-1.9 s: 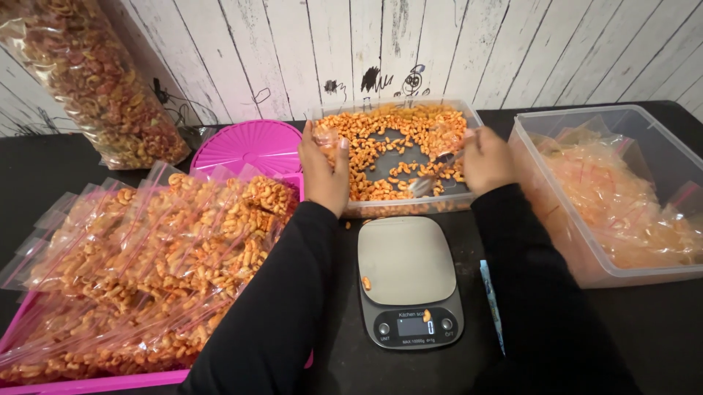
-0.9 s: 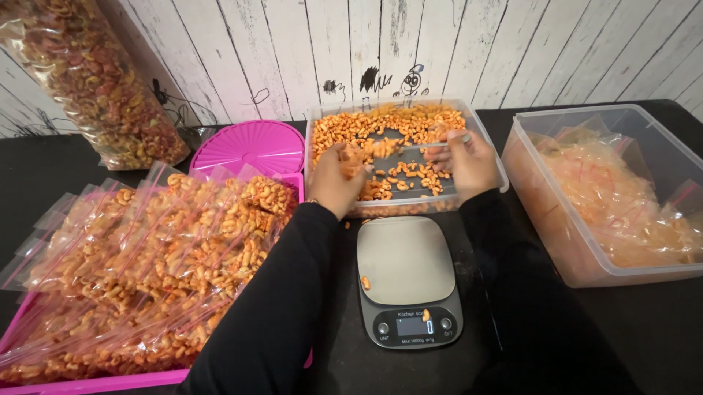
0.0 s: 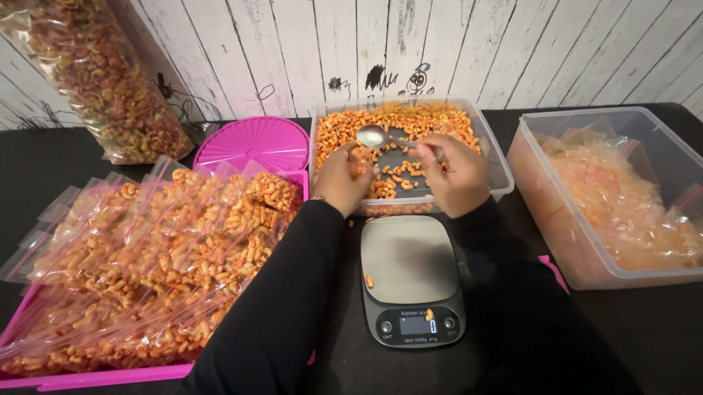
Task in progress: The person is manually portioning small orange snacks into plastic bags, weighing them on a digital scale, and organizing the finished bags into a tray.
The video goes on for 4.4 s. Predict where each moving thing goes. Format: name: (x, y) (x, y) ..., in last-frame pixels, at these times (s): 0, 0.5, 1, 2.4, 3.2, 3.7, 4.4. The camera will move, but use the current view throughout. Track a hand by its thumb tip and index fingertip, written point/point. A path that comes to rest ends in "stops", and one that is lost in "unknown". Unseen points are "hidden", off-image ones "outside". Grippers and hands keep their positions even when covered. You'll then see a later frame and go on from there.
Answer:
metal spoon: (395, 140) (427, 157) (405, 176) (401, 140) (425, 150) (449, 144) (407, 174)
small zip bag of orange snacks: (360, 162) (353, 160) (334, 150) (363, 160) (378, 170) (365, 167) (349, 158)
left hand: (376, 172)/(353, 143) (370, 162)/(338, 135) (350, 152)/(306, 124) (384, 175)/(339, 129) (392, 186)/(376, 126) (376, 175)/(353, 134) (368, 153)/(319, 118)
right hand: (416, 146)/(415, 142) (442, 143)/(443, 149) (419, 160)/(411, 165) (432, 136)/(427, 138) (427, 137)/(422, 145) (486, 115)/(470, 131) (439, 149)/(428, 159)

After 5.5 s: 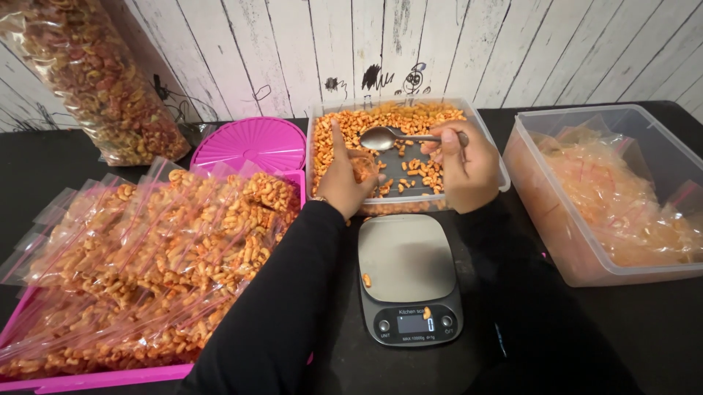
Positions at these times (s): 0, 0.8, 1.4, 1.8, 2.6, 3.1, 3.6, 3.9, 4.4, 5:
metal spoon: (405, 137) (434, 137) (420, 161) stops
small zip bag of orange snacks: (361, 168) (362, 163) (369, 175) (388, 180) (389, 183) (394, 176) (403, 229) (403, 242) stops
left hand: (384, 181)/(330, 123) (375, 182)/(354, 144) (370, 163)/(372, 160) (389, 177)/(390, 164) (385, 177)/(382, 171) (379, 160)/(369, 158) (381, 203)/(372, 205) (379, 220)/(378, 219) (366, 209)/(365, 203) (389, 222)/(389, 208)
right hand: (449, 129)/(433, 134) (477, 116)/(463, 128) (453, 170)/(456, 172) (404, 170)/(404, 165) (399, 178)/(398, 172) (416, 157)/(413, 151) (423, 207)/(418, 200) (423, 222)/(417, 214) (458, 206)/(449, 188) (450, 209)/(444, 204)

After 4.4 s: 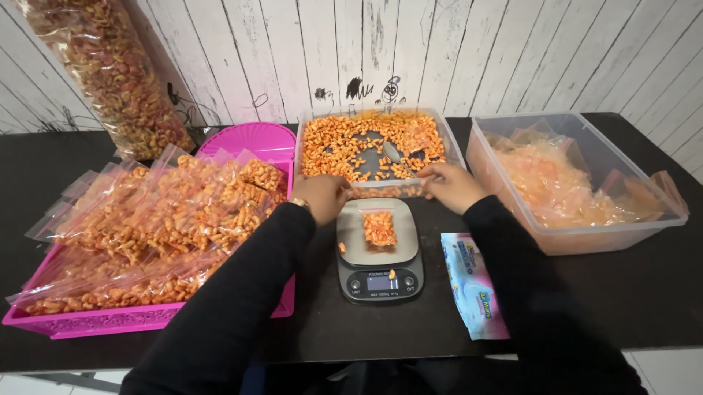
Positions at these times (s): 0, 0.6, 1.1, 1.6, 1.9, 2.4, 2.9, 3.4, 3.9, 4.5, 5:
small zip bag of orange snacks: (379, 227) (379, 227) (376, 211) (282, 197) (155, 216) (46, 282) (38, 287) (45, 276) (54, 262) hidden hidden
left hand: (347, 192)/(347, 188) (368, 205)/(368, 194) (371, 189)/(369, 186) (270, 174)/(267, 172) (140, 202)/(137, 194) (42, 244)/(43, 238) (24, 253)/(29, 245) (122, 184)/(118, 174) (383, 173)/(385, 165) (513, 176)/(519, 165) (516, 173)/(518, 169)
right hand: (425, 188)/(418, 175) (417, 190)/(413, 187) (392, 194)/(388, 191) (293, 168)/(291, 166) (169, 194)/(161, 187) (58, 308)/(56, 283) (44, 313)/(64, 283) (194, 213)/(184, 194) (430, 138)/(427, 130) (541, 187)/(536, 186) (535, 177)/(526, 168)

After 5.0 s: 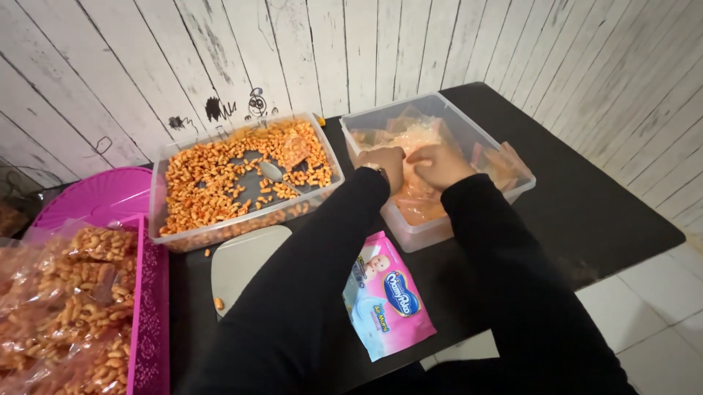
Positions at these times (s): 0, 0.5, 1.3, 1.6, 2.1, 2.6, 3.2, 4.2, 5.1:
small clear zip bag: hidden hidden hidden hidden (418, 137) (400, 132) (299, 157) (229, 187) (211, 202)
left hand: (399, 166)/(402, 160) (400, 166)/(399, 166) (400, 172)/(389, 167) (395, 162)/(390, 164) (406, 150)/(417, 128) (388, 141)/(393, 136) (297, 164)/(291, 153) (189, 202)/(179, 161) (226, 219)/(208, 181)
right hand: (415, 166)/(407, 159) (412, 190)/(414, 186) (421, 185)/(424, 189) (419, 176)/(420, 180) (420, 157)/(429, 121) (411, 157)/(411, 120) (306, 167)/(297, 164) (252, 197)/(251, 170) (276, 165)/(277, 164)

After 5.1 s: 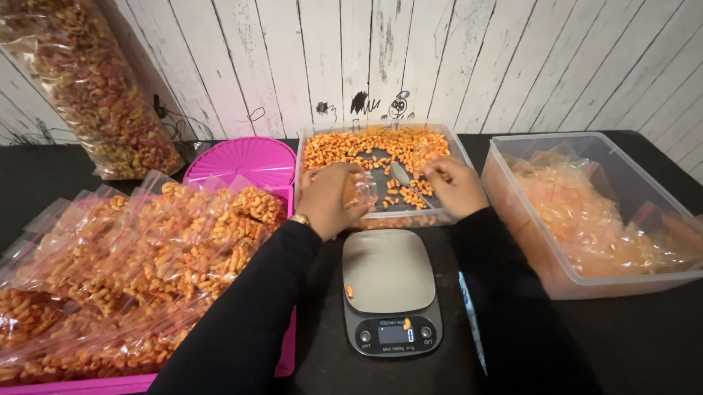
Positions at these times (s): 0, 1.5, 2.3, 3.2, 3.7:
metal spoon: (410, 180) (424, 176) (382, 192) (402, 164) (382, 168)
small clear zip bag: (358, 191) (344, 183) stops
left hand: (365, 210)/(362, 171) (364, 199)/(336, 160) (363, 198)/(336, 159) (361, 196)/(335, 167) (364, 191)/(337, 168)
right hand: (423, 171)/(422, 170) (438, 181)/(437, 173) (402, 186)/(394, 183) (443, 156)/(441, 156) (393, 173)/(388, 170)

